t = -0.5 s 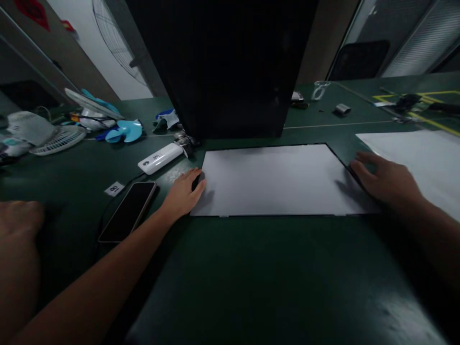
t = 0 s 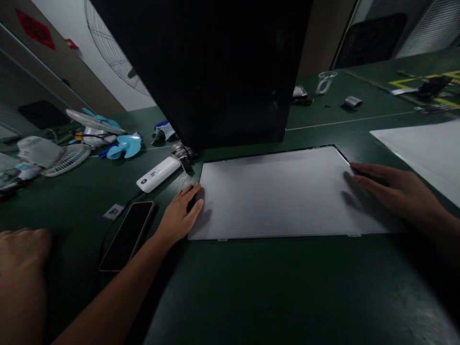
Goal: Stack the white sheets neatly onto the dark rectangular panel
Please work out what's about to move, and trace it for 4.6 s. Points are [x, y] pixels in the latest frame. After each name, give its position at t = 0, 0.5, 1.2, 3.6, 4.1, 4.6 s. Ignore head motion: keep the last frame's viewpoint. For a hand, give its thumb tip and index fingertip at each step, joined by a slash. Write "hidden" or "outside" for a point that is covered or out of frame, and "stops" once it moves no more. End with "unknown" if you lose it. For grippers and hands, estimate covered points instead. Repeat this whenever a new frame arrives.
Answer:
matte white sheet: [277, 195] [276, 204] [279, 201] [271, 202] stops
translucent white sheet: [431, 153] [431, 153] [431, 153] [447, 152] [402, 179] [346, 214]
left hand: [202, 200]/[200, 186] [197, 199]/[198, 189] [196, 206]/[196, 197] unknown
right hand: [354, 177]/[353, 169] [355, 183]/[349, 175] [370, 175]/[362, 170] [404, 177]/[397, 174] unknown

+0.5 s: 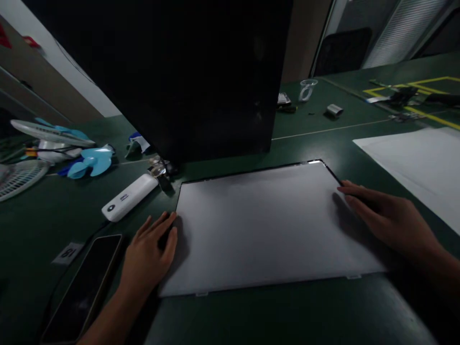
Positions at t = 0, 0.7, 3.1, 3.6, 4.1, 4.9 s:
translucent white sheet: [424, 168] [424, 168] [429, 162] [394, 195] [344, 245] [269, 224]
left hand: [175, 228]/[177, 213] [173, 238]/[173, 226] unknown
right hand: [346, 198]/[339, 187] [361, 190]/[351, 182] [392, 188]/[384, 183] unknown

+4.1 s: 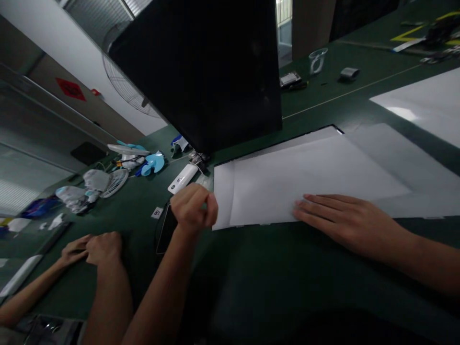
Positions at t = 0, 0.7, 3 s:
translucent white sheet: [338, 177] [282, 180] [359, 151]
left hand: [206, 192]/[208, 198] [224, 205]/[220, 188] [219, 199]/[220, 188]
right hand: [326, 218]/[297, 213] [336, 184]/[323, 168] [366, 186]/[343, 179]

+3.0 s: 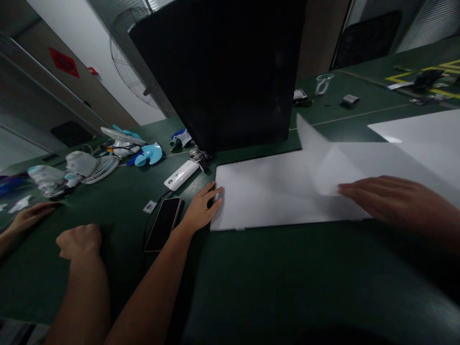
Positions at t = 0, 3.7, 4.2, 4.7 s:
translucent white sheet: [363, 171] [291, 190] stops
glossy white sheet: [428, 142] hidden hidden [369, 157]

